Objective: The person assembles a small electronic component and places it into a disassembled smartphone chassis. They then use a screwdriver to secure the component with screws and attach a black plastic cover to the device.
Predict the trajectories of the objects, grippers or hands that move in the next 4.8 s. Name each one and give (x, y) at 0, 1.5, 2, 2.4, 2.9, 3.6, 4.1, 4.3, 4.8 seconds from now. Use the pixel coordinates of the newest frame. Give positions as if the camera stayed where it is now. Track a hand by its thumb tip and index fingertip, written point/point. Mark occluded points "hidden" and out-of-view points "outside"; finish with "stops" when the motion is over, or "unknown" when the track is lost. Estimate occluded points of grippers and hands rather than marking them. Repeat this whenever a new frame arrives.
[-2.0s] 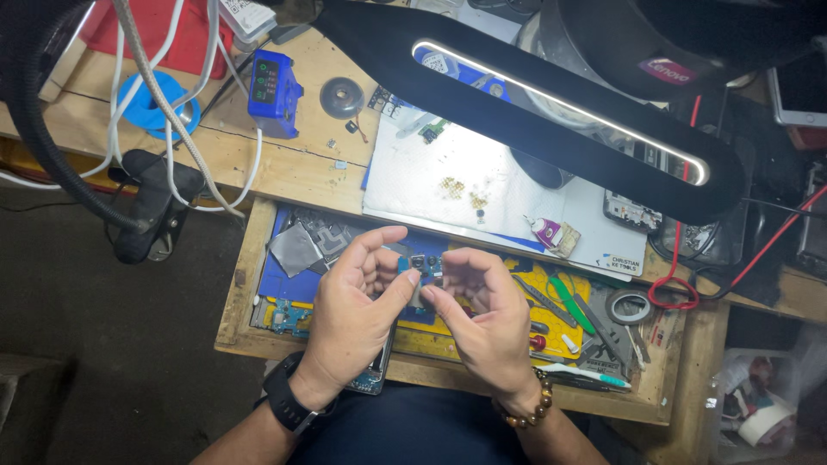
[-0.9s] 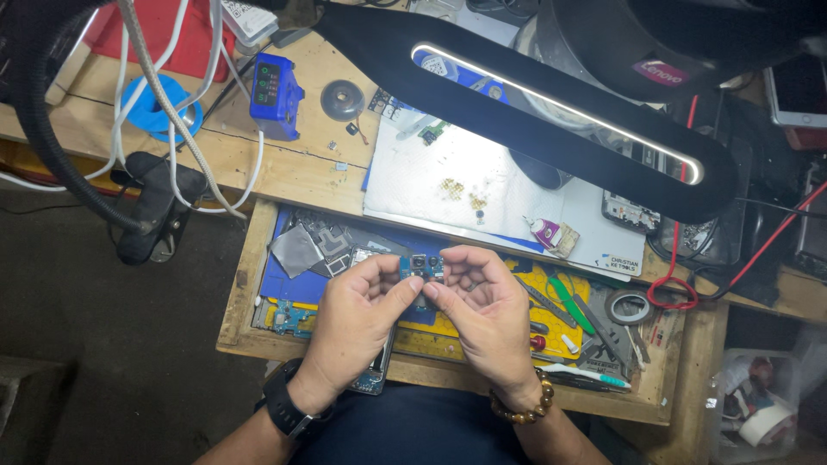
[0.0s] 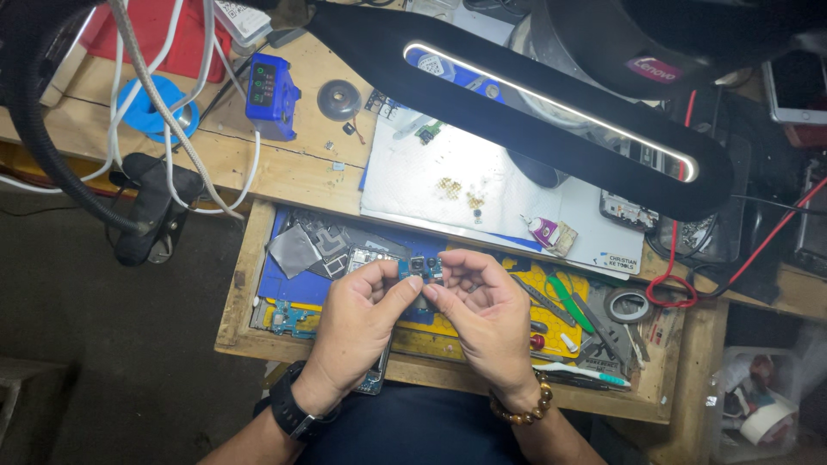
blue phone motherboard: (420, 274) (400, 251) (394, 231) (391, 232) (387, 230) (392, 231) (393, 231) (390, 226) (380, 231)
left hand: (416, 280)/(424, 276) (395, 288)/(405, 264) (375, 266)/(394, 251) (364, 253)/(391, 241) (355, 248)/(378, 234) (348, 242)/(375, 225) (352, 238)/(373, 222) (336, 235)/(355, 208) (336, 245)/(350, 226)
right hand: (431, 293)/(441, 255) (414, 275)/(424, 265) (383, 288)/(384, 262) (385, 271)/(412, 241) (377, 264)/(409, 227) (375, 265)/(425, 221) (389, 273)/(416, 228) (390, 267)/(411, 222) (366, 265)/(407, 229)

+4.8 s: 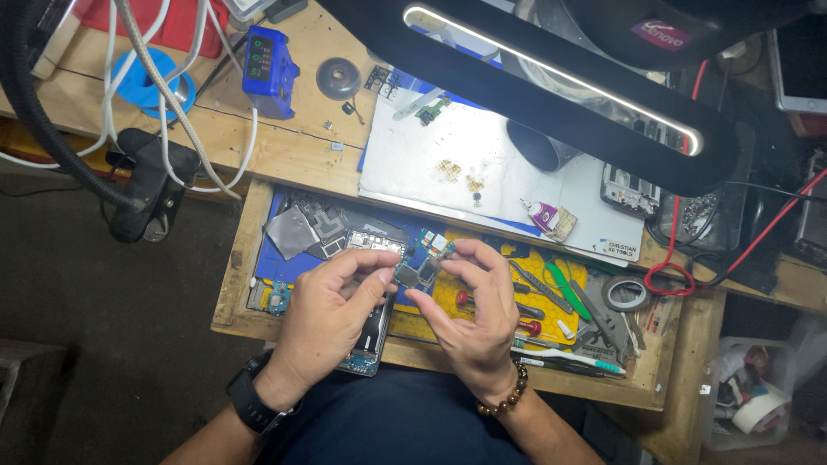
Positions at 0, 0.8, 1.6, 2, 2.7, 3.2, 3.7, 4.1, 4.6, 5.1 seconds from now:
blue phone motherboard: (423, 262) (422, 263) (443, 262) (439, 263) (439, 262) (429, 251) (436, 231) (454, 228) (458, 232) (460, 239)
small black camera module: (477, 198) (477, 198) (477, 198) (477, 198) (477, 198) (477, 198) (498, 186) (484, 208) (464, 236) (442, 267)
left hand: (385, 274)/(395, 256) (385, 275)/(395, 259) (431, 304)/(420, 233) (428, 294)/(422, 227) (416, 288)/(419, 230) (400, 274)/(404, 223) (409, 259)/(410, 207) (425, 255)/(431, 203) (428, 261)/(438, 209) (431, 268)/(438, 216)
right hand: (410, 292)/(449, 264) (409, 294)/(454, 261) (483, 264)/(443, 257) (476, 271)/(451, 279) (473, 272)/(454, 279) (484, 262)/(487, 247) (505, 192)/(515, 187) (466, 254)/(470, 242) (449, 271)/(457, 254) (453, 282)/(465, 263)

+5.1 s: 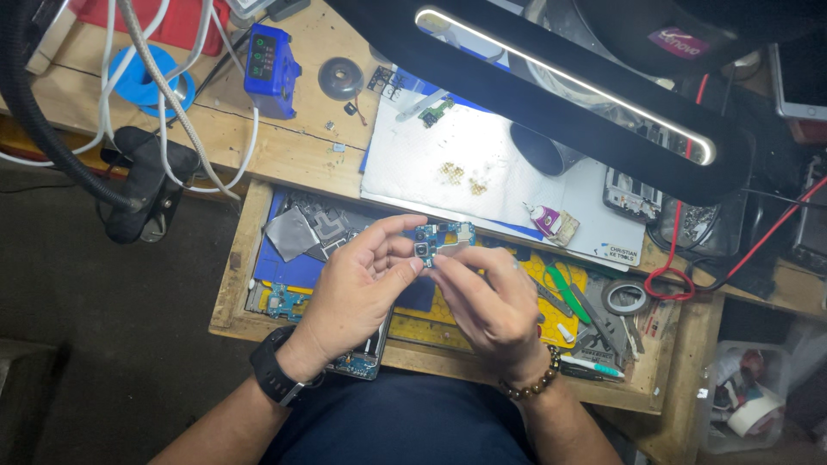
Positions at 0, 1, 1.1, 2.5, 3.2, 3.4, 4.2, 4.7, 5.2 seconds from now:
left hand: (419, 263)/(426, 221) (422, 265)/(429, 228) (422, 265)/(428, 228) (420, 266)/(428, 231) (418, 267)/(425, 232) (421, 272)/(429, 234) (417, 269)/(426, 234) (401, 258)/(411, 226) (404, 259)/(412, 245)
right hand: (436, 274)/(445, 259) (434, 278)/(435, 264) (433, 276)/(436, 266) (427, 277)/(437, 263) (460, 275)/(478, 249) (463, 279)/(485, 230) (434, 268)/(444, 230) stops

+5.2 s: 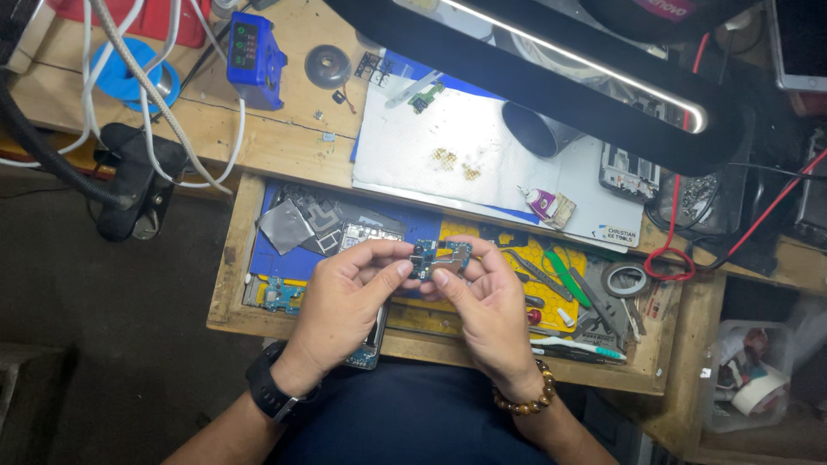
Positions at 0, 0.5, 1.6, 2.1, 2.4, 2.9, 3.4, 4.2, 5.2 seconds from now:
blue phone motherboard: (441, 260) (460, 265) (458, 277) (453, 279) (450, 285) (450, 284) (448, 282) (420, 244) (430, 243)
open smartphone chassis with battery: (370, 329) (370, 329) (370, 329) (370, 329) (370, 329) (370, 329) (370, 329) (352, 297) (396, 316)
left hand: (407, 267)/(415, 252) (319, 274)/(316, 263) unknown
right hand: (438, 276)/(447, 240) (464, 276)/(472, 243) (461, 285)/(473, 254) (456, 292)/(466, 259) (454, 300)/(463, 267) (455, 294)/(463, 261) (451, 293)/(459, 260) (432, 249)/(430, 225) (461, 245)/(455, 232)

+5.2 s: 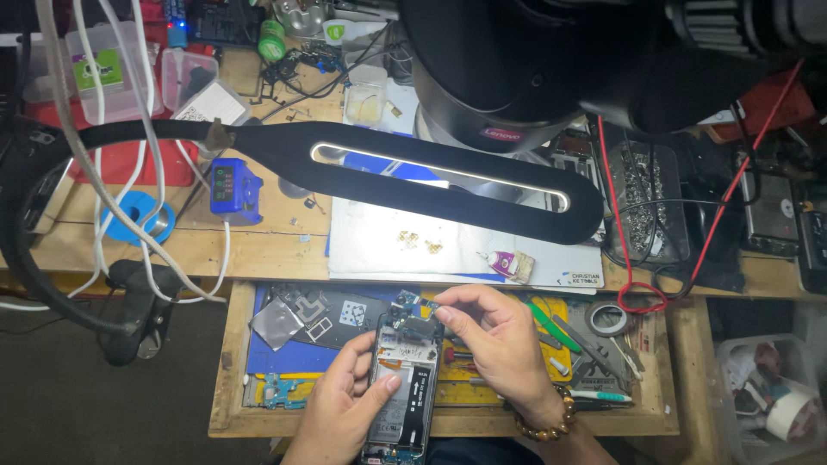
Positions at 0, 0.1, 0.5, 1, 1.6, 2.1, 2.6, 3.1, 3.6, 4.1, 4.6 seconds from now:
blue phone motherboard: (416, 318) (415, 321) (416, 331) (414, 338) (410, 345) (407, 349) (404, 348) (403, 348) stops
left hand: (394, 376)/(387, 334) (397, 378)/(390, 333) (398, 380)/(394, 340) (397, 382)/(393, 342) (396, 385)/(391, 342) (370, 352)/(393, 336) stops
right hand: (445, 314)/(437, 302) (444, 318)/(438, 308) (446, 328)/(442, 321) (442, 331)/(439, 329) (434, 334)/(430, 332) (429, 341)/(425, 333) (426, 343)/(424, 332) (425, 341)/(426, 333) (409, 365)/(420, 327) stops

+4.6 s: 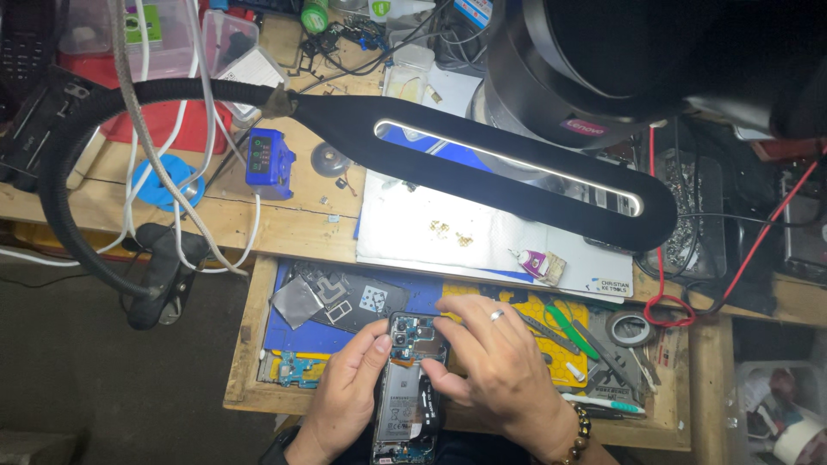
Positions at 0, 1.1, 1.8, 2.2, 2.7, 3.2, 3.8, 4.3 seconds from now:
right hand: (431, 364)/(441, 321) (432, 364)/(429, 324) (432, 363)/(428, 325) (428, 359)/(429, 325) (430, 361)/(435, 333) (426, 363)/(434, 338) (469, 342)/(464, 315) (449, 361)/(450, 323)

